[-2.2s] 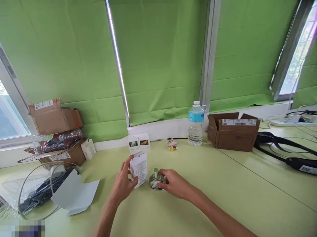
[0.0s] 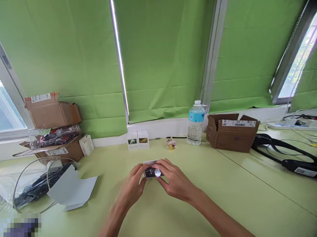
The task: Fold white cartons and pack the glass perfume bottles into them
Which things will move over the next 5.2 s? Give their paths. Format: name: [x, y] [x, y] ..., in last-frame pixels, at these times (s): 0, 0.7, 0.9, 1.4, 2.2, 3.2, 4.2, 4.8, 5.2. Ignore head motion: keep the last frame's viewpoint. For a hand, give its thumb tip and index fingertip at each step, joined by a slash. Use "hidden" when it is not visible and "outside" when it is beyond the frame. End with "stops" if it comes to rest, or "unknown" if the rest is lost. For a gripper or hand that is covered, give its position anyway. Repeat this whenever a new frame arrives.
glass perfume bottle with silver cap: [153, 172] [152, 171] [151, 171] [150, 171] [150, 172] [147, 165] hidden hidden hidden
left hand: [145, 178]/[152, 168] [146, 177]/[152, 169] [146, 177]/[152, 169] [145, 178]/[152, 168] [145, 179]/[152, 169] [142, 171]/[145, 164] [144, 171]/[142, 161] [143, 170]/[145, 164] [143, 170]/[145, 165]
right hand: [158, 178]/[152, 170] [158, 175]/[151, 166] [158, 174]/[153, 170] [157, 175]/[151, 172] [157, 177]/[152, 173] [157, 174]/[152, 165] [158, 174]/[152, 164] [159, 172]/[153, 171] [159, 172]/[153, 161]

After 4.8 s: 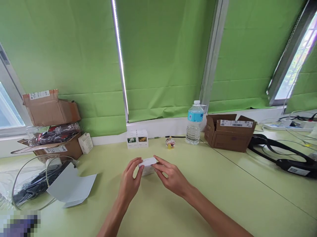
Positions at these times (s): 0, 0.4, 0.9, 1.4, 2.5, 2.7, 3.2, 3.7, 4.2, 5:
white perfume carton with flower picture: [148, 167] [148, 167] [148, 167] [148, 167] [148, 165] [148, 165] [147, 164] [145, 166] [144, 172] [143, 172]
left hand: [142, 167]/[144, 162] [142, 168]/[145, 163] [142, 168]/[145, 164] [142, 169]/[146, 163] [142, 169]/[146, 162] [142, 170]/[146, 161] [142, 170]/[146, 163] [143, 170]/[144, 161] [141, 163]/[135, 155] [147, 173]/[141, 163]
right hand: [158, 170]/[152, 169] [158, 170]/[153, 159] [159, 169]/[151, 161] [159, 168]/[151, 159] [159, 169]/[153, 162] [159, 169]/[151, 159] [158, 170]/[151, 159] [155, 175]/[154, 156] [150, 189]/[144, 170] [150, 181]/[148, 175]

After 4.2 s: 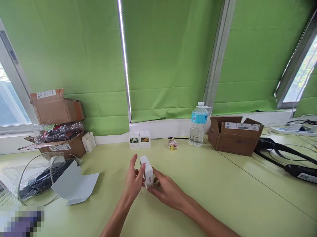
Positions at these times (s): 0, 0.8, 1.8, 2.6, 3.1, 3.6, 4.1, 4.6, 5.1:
white perfume carton with flower picture: [147, 172] [146, 172] [145, 170] [143, 161] [140, 158] [138, 153] [136, 150] [134, 142] [134, 142]
left hand: [144, 164]/[137, 155] [150, 174]/[143, 163] [133, 162]/[137, 165] [123, 163]/[126, 167] [123, 163]/[126, 166] [124, 162]/[127, 166] [125, 162]/[128, 165] [125, 162]/[128, 167] [121, 161]/[123, 161]
right hand: [152, 190]/[146, 171] [153, 182]/[151, 176] [148, 191]/[142, 181] [141, 180]/[138, 172] [138, 175]/[135, 167] [136, 169]/[133, 162] [134, 164]/[131, 157] [131, 158]/[131, 151] [123, 158]/[121, 159]

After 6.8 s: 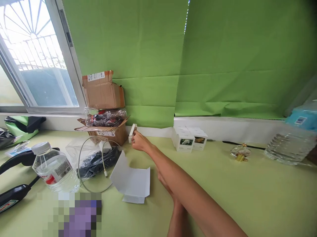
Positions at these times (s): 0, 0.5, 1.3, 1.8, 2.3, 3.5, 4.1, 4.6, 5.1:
cream perfume carton with printed text: [133, 133] [161, 146] [233, 174] [212, 164] [214, 173] [217, 174] stops
white folding cardboard insert: [130, 180] [130, 180] [130, 180] [130, 180] [130, 180] [130, 180] [144, 180] [175, 181] [230, 213]
right hand: [133, 143]/[133, 144] [166, 147]/[162, 150] [233, 169]/[226, 170] [235, 169]/[230, 168] [226, 188]/[216, 177] unknown

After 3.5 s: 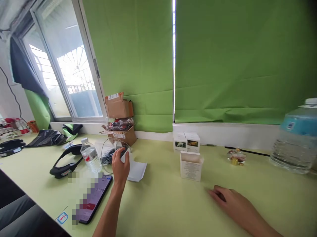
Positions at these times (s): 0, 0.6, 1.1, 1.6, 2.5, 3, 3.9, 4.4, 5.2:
cream perfume carton with printed text: [191, 167] [191, 167] [191, 167] [191, 167] [191, 167] [191, 167] [191, 167] [190, 169] [212, 192]
white folding cardboard insert: [135, 169] [140, 167] [159, 168] [185, 186] [196, 203] [186, 202] [194, 194] [217, 175] [223, 169]
left hand: [128, 153]/[126, 149] [136, 162]/[135, 163] [150, 161]/[152, 160] [172, 184]/[175, 171] [198, 212]/[196, 195] [185, 205]/[185, 189] [175, 184]/[173, 171] [194, 168]/[192, 157] [209, 185]/[207, 176]

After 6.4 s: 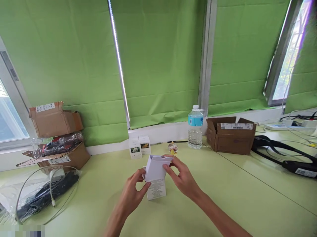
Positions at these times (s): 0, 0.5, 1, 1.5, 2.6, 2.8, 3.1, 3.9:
cream perfume carton with printed text: [156, 188] [155, 188] [156, 188] [157, 187] [154, 182] [142, 173] [138, 169] [137, 171]
white folding cardboard insert: [157, 169] [156, 169] [156, 169] [155, 170] [152, 174] [141, 166] [137, 164] [136, 164]
left hand: [149, 182]/[149, 173] [149, 183]/[149, 180] [149, 183]/[148, 173] [149, 183]/[144, 164] [153, 188]/[152, 178] [142, 179]/[139, 173] [138, 179]/[135, 172] [156, 196]/[151, 205]
right hand: [166, 166]/[162, 162] [165, 167]/[160, 160] [165, 168]/[160, 163] [165, 169]/[159, 164] [160, 177]/[154, 172] [163, 172]/[157, 168] [164, 173]/[159, 171] [179, 160]/[179, 158]

